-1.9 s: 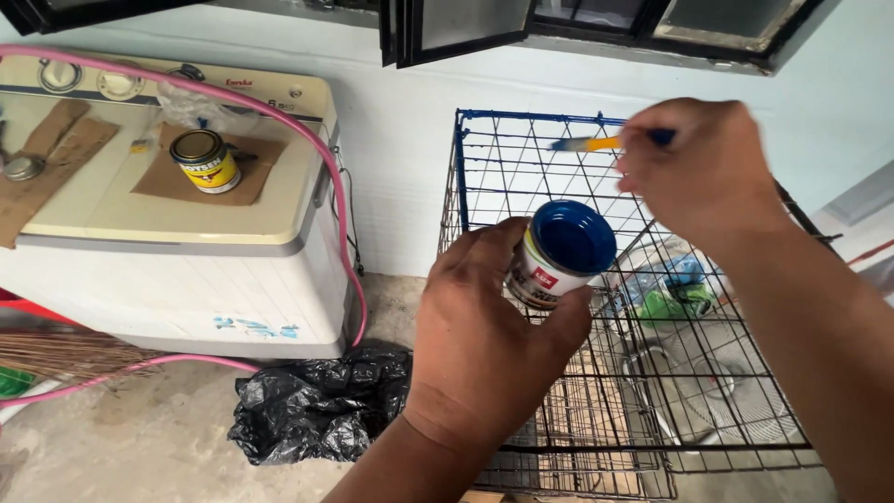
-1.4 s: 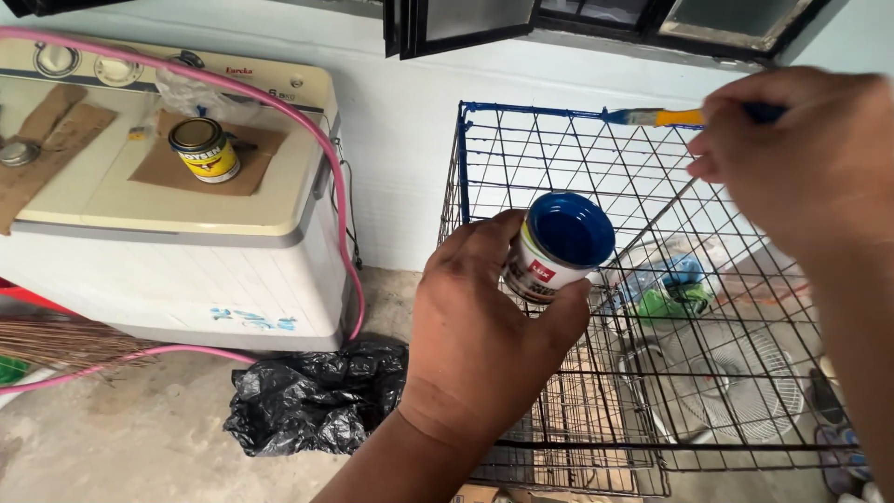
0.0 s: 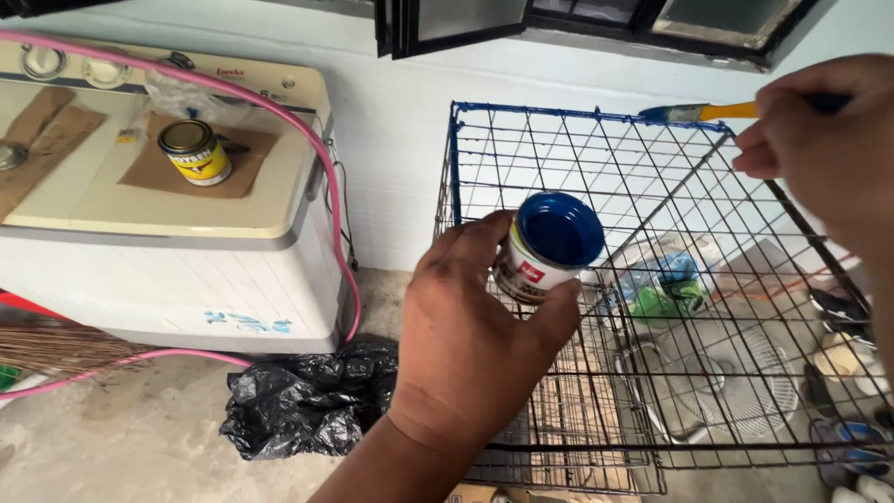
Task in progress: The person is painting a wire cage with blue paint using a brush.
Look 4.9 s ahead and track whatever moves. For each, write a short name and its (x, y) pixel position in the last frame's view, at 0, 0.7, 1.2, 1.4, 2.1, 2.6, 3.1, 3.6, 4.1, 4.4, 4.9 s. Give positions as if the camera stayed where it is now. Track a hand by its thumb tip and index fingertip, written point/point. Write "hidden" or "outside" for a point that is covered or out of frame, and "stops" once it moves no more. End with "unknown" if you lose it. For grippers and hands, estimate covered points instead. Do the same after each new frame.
yellow-handled paintbrush: (733, 110) (709, 125) (710, 124) (760, 105) (728, 80) (718, 105) (756, 123) (737, 121) (755, 128) (727, 130) (806, 109)
right hand: (754, 101)/(745, 108) (728, 112)/(720, 121) (757, 97)/(752, 107) (781, 82)/(775, 94) (750, 75)/(738, 72) (754, 85)/(752, 88) (788, 104)/(778, 113) (776, 108)/(766, 114) (780, 108)/(773, 115) (773, 109)/(766, 118) (845, 89)/(830, 101)

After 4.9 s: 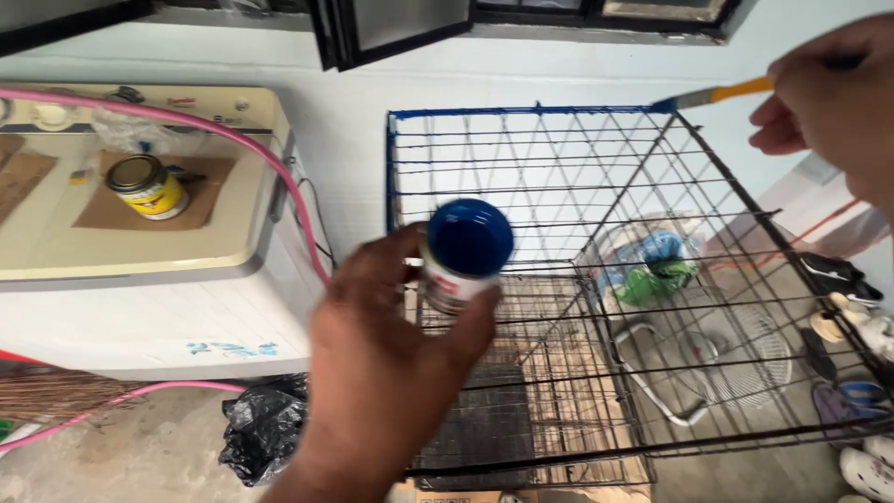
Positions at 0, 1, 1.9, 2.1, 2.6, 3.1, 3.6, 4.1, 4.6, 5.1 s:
open can of blue paint: (464, 256) (657, 193) (624, 205) (627, 202) (575, 188) (596, 196) (597, 193) stops
yellow-handled paintbrush: (745, 88) (717, 85) (718, 110) (754, 88) (718, 108) (729, 96) (744, 98) (719, 84) (720, 89) (690, 58)
left hand: (491, 298)/(450, 237) (685, 227)/(622, 178) (655, 238)/(607, 200) (654, 237)/(606, 206) (606, 219)/(552, 178) (629, 228)/(578, 191) (626, 228)/(576, 184) (630, 223)/(576, 182) (634, 225)/(583, 181) (641, 227)/(580, 182)
right hand: (779, 65)/(767, 78) (738, 71)/(732, 77) (758, 83)/(757, 86) (767, 69)/(764, 78) (747, 86)/(746, 87) (764, 80)/(763, 83) (768, 72)/(762, 80) (752, 58)/(751, 63) (744, 60)/(740, 63) (719, 40)/(716, 43)

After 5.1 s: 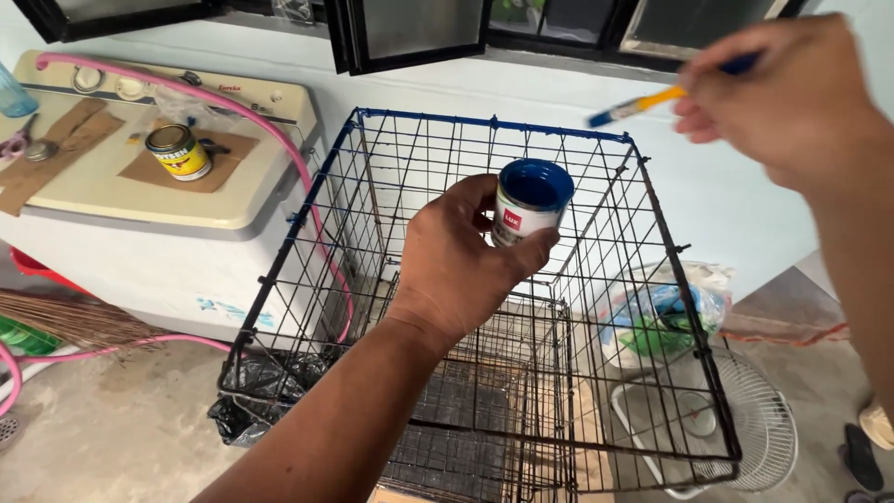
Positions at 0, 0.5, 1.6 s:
yellow-handled paintbrush: (665, 95) (636, 120) (572, 104)
right hand: (691, 80)/(693, 83) (663, 107)/(668, 102) (596, 96)/(596, 86)

